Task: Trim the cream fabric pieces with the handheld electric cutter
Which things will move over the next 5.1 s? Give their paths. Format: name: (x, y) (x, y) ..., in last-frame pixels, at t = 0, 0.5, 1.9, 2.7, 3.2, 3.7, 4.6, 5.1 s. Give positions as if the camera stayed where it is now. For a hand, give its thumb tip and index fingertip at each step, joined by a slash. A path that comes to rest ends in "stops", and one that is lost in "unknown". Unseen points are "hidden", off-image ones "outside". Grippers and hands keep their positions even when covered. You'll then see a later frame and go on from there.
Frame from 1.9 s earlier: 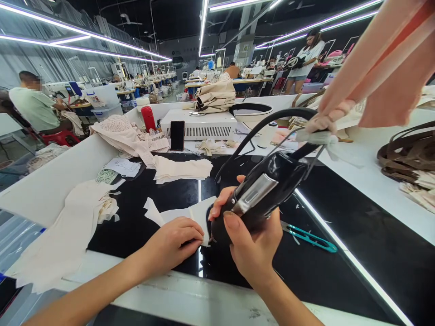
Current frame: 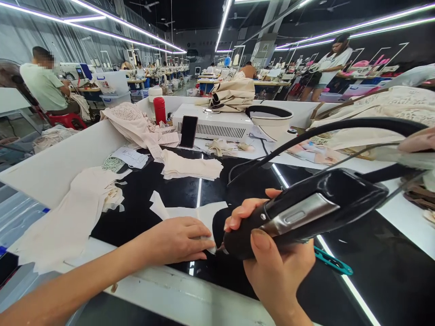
black handheld electric cutter: (299, 214) (306, 214) (295, 208) (287, 211) (315, 240) (337, 200) (324, 200) (339, 210)
cream fabric piece: (189, 216) (188, 218) (187, 217) (187, 217) (186, 239) (186, 252) stops
left hand: (209, 258)/(213, 247) (208, 257)/(211, 247) (208, 256)/(211, 246) (203, 253)/(213, 243) (200, 274)/(208, 269) (225, 250)/(231, 247) stops
right hand: (251, 222)/(269, 194) (254, 223)/(270, 194) (249, 217)/(259, 202) (241, 217)/(254, 209) (259, 244)/(272, 235) (283, 198)/(300, 193) (275, 201)/(289, 194) (286, 210)/(306, 190)

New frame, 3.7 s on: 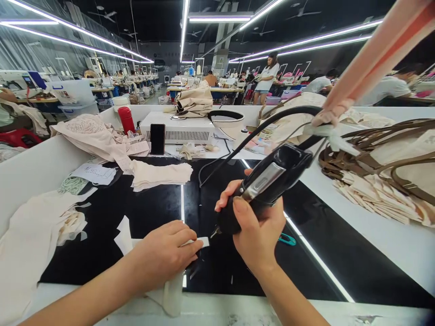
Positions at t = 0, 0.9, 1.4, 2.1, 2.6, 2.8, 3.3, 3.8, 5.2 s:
black handheld electric cutter: (264, 187) (256, 189) (264, 196) (259, 196) (262, 201) (264, 202) (250, 191) (240, 192) (251, 200)
left hand: (197, 252)/(203, 246) (200, 252)/(203, 245) (200, 251)/(204, 244) (199, 251)/(204, 244) (188, 248)/(194, 249) (185, 250)/(192, 250) stops
right hand: (229, 193)/(242, 186) (224, 197)/(234, 188) (231, 203)/(244, 183) (226, 203)/(237, 196) (226, 209)/(238, 203) (228, 209)/(243, 190) (220, 198)/(234, 179) (211, 198)/(224, 183) (223, 207)/(235, 185)

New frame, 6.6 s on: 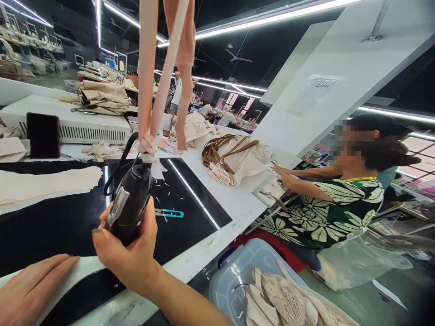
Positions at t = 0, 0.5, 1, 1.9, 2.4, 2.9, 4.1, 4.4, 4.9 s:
black handheld electric cutter: (129, 203) (124, 207) (138, 207) (143, 205) (144, 204) (145, 195) (128, 182) (129, 179) (122, 180)
cream fabric piece: hidden hidden (44, 265) (63, 254) stops
right hand: (83, 234)/(120, 210) (77, 241)/(112, 218) (92, 234)/(119, 216) (107, 221)/(121, 207) (108, 222)/(123, 208) (110, 211)/(124, 199) (98, 196)/(113, 184) (98, 193)/(113, 184) (92, 193)/(107, 184)

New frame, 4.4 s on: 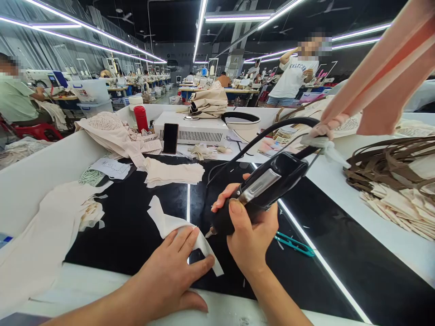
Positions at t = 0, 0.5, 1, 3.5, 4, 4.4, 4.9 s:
black handheld electric cutter: (260, 191) (250, 189) (253, 195) (243, 191) (245, 193) (246, 194) (294, 207)
cream fabric piece: (180, 229) (180, 229) (182, 231) hidden hidden hidden (193, 263)
right hand: (226, 196)/(238, 191) (219, 194)/(231, 189) (219, 201)/(232, 193) (217, 205)/(232, 198) unknown

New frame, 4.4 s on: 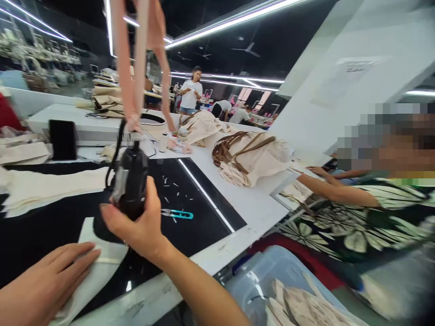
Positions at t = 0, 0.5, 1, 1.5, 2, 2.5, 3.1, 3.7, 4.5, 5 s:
black handheld electric cutter: (129, 186) (157, 186) (151, 188) (151, 188) (152, 194) (151, 192) (141, 186) (138, 184) (141, 188) (139, 191)
cream fabric piece: hidden (100, 275) (79, 274) (82, 283) (78, 289) (81, 289) (80, 292) (79, 292) (79, 292) (82, 290)
right hand: (94, 205)/(125, 193) (127, 198)/(143, 178) (121, 201)/(138, 182) (121, 206)/(136, 185) (119, 212)/(135, 189) (118, 211)/(134, 189) (110, 206)/(128, 183) (105, 201)/(124, 181) (108, 207)/(128, 185) (103, 208)/(126, 186)

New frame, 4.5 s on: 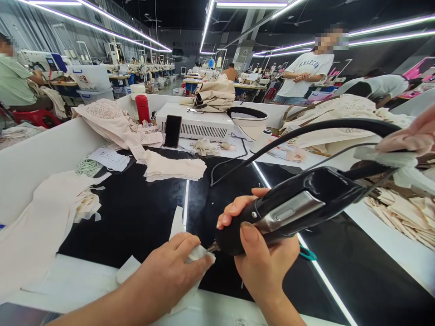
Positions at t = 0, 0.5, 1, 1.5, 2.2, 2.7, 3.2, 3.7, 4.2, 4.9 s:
black handheld electric cutter: (288, 209) (287, 212) (288, 213) (269, 200) (250, 194) (253, 197) (255, 197) (254, 194) (240, 191) (230, 188)
cream fabric piece: (178, 264) (179, 263) (183, 266) (184, 267) (184, 268) (178, 277) stops
left hand: (195, 262)/(212, 257) (202, 265)/(203, 262) (197, 262)/(200, 252) (194, 263)/(201, 252) (196, 262)/(200, 250) (178, 243)/(188, 242) (177, 247)/(187, 244) (176, 250)/(186, 246) (176, 249)/(188, 244) (176, 235)/(183, 235)
right hand: (240, 215)/(254, 195) (237, 215)/(253, 196) (237, 217)/(254, 196) (227, 207)/(243, 188) (212, 199)/(228, 183) (213, 203)/(231, 186) (210, 204)/(232, 186) (215, 200)/(231, 183) (205, 195)/(220, 181) (195, 194)/(211, 188)

